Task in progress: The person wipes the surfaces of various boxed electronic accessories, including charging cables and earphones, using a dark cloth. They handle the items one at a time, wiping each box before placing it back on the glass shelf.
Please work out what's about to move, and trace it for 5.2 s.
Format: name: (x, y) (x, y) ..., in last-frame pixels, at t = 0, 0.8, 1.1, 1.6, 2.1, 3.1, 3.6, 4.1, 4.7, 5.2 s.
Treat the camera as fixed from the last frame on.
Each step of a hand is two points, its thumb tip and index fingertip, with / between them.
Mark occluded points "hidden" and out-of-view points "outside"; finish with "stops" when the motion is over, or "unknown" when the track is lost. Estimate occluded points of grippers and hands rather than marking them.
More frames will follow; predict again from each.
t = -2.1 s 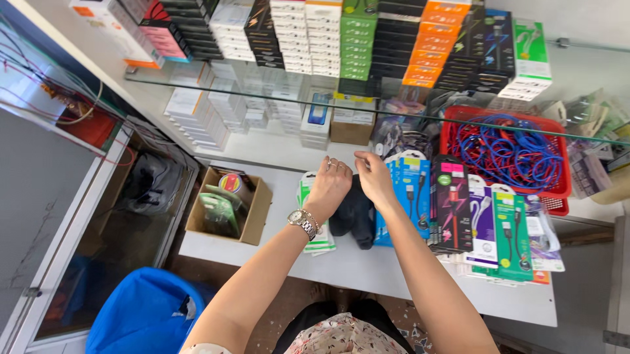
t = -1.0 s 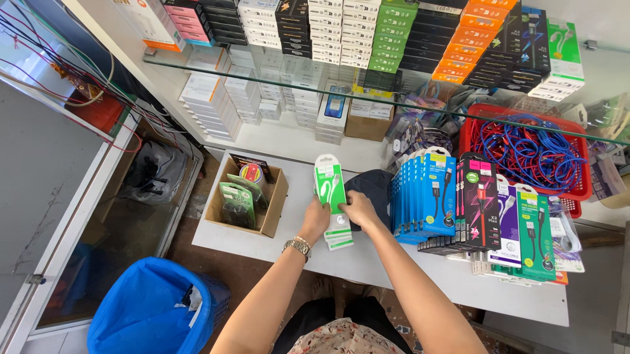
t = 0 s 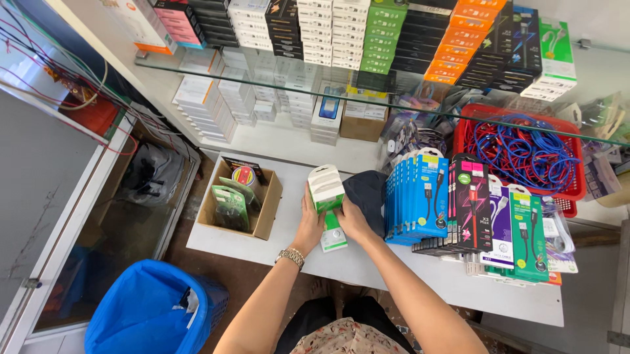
bunch of green and white cable boxes: (326, 191) (485, 106) (554, 87) (591, 38) (561, 29) (583, 45) stops
bunch of green and white cable boxes: (333, 234) (333, 234) (333, 234) (333, 234) (333, 234) (333, 234) (333, 234) (324, 210) (327, 183) (390, 152)
left hand: (325, 210)/(307, 180) (456, 136)/(445, 118) (518, 113)/(506, 101) (536, 84)/(519, 83) (541, 80)/(530, 78) (482, 105)/(489, 102) (360, 142)/(365, 138) (315, 204)/(308, 203) (320, 185)/(315, 179) (375, 147)/(369, 138)
right hand: (335, 206)/(336, 189) (480, 146)/(476, 132) (552, 118)/(536, 114) (587, 60)/(575, 64) (557, 51)/(541, 58) (520, 101)/(520, 96) (381, 144)/(380, 138) (332, 199)/(334, 201) (337, 183)/(343, 174) (398, 149)/(400, 143)

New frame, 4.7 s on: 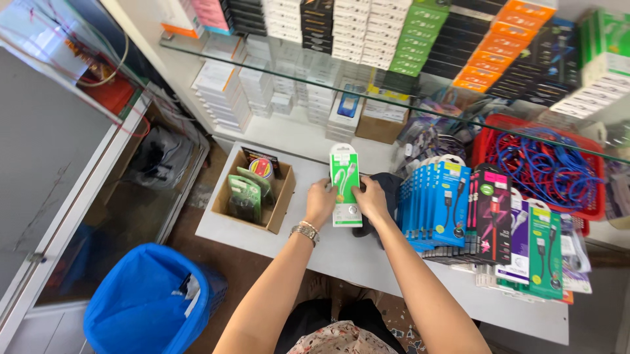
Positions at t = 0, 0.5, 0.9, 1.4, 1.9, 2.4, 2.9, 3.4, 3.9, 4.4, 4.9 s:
bunch of green and white cable boxes: (345, 186) (413, 160) (517, 132) outside outside outside outside outside outside stops
left hand: (335, 187)/(331, 181) (400, 155)/(393, 145) (493, 126)/(487, 126) (601, 73)/(584, 60) (599, 56)/(586, 36) (610, 44)/(579, 36) (619, 42)/(586, 34) (615, 45)/(582, 38) (624, 60)/(598, 44) (524, 132)/(526, 130) (390, 181)/(387, 177)
right hand: (353, 187)/(359, 178) (422, 159)/(424, 153) (522, 134)/(516, 127) outside (619, 48)/(629, 40) outside/(624, 38) outside/(606, 52) outside/(584, 68) outside (542, 135)/(530, 138) (414, 187)/(412, 173)

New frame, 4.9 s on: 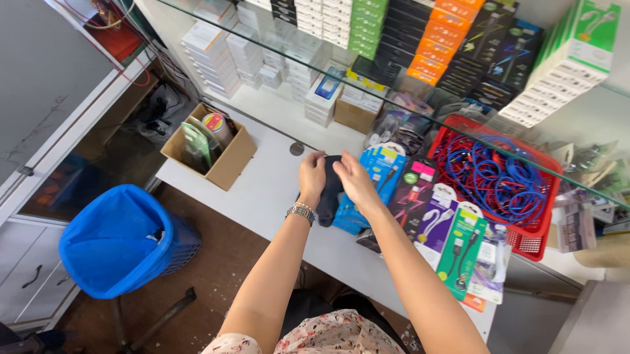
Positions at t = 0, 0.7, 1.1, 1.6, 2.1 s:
dark cloth: (331, 189) (317, 196) (355, 225) (359, 205) (350, 191)
blue cable box: (381, 177) (381, 177) (374, 172) (343, 157) (304, 171)
left hand: (321, 157)/(323, 154) (316, 159)/(315, 176) (368, 189)/(352, 171) (346, 172)/(341, 166) (301, 166)/(310, 155)
right hand: (337, 164)/(344, 153) (309, 192)/(328, 177) (365, 194)/(376, 188) (386, 180)/(393, 170) (337, 156)/(358, 141)

